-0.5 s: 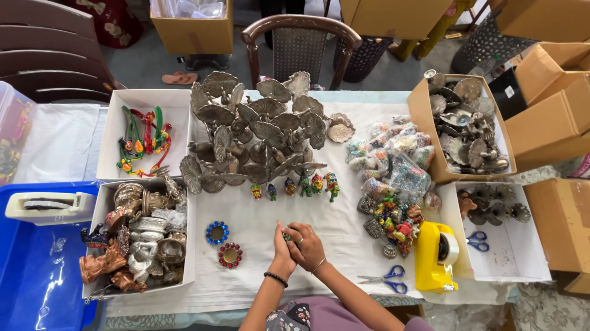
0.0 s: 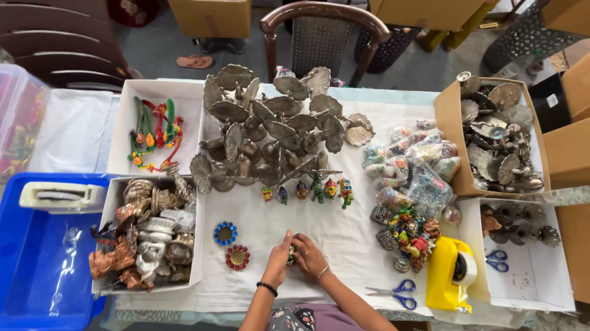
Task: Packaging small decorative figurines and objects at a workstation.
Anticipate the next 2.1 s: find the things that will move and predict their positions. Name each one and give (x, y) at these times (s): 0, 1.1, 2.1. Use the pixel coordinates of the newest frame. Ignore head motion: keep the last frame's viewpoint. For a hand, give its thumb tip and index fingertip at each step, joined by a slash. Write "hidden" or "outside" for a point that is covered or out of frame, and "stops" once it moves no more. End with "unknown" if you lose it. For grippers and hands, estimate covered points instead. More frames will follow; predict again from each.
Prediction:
small green painted figurine: (291, 254) (248, 191) (254, 192)
left hand: (287, 232)/(294, 246) (258, 192)/(247, 190) (390, 251)/(398, 226)
right hand: (294, 254)/(291, 240) (288, 257)/(277, 238) (349, 255)/(353, 235)

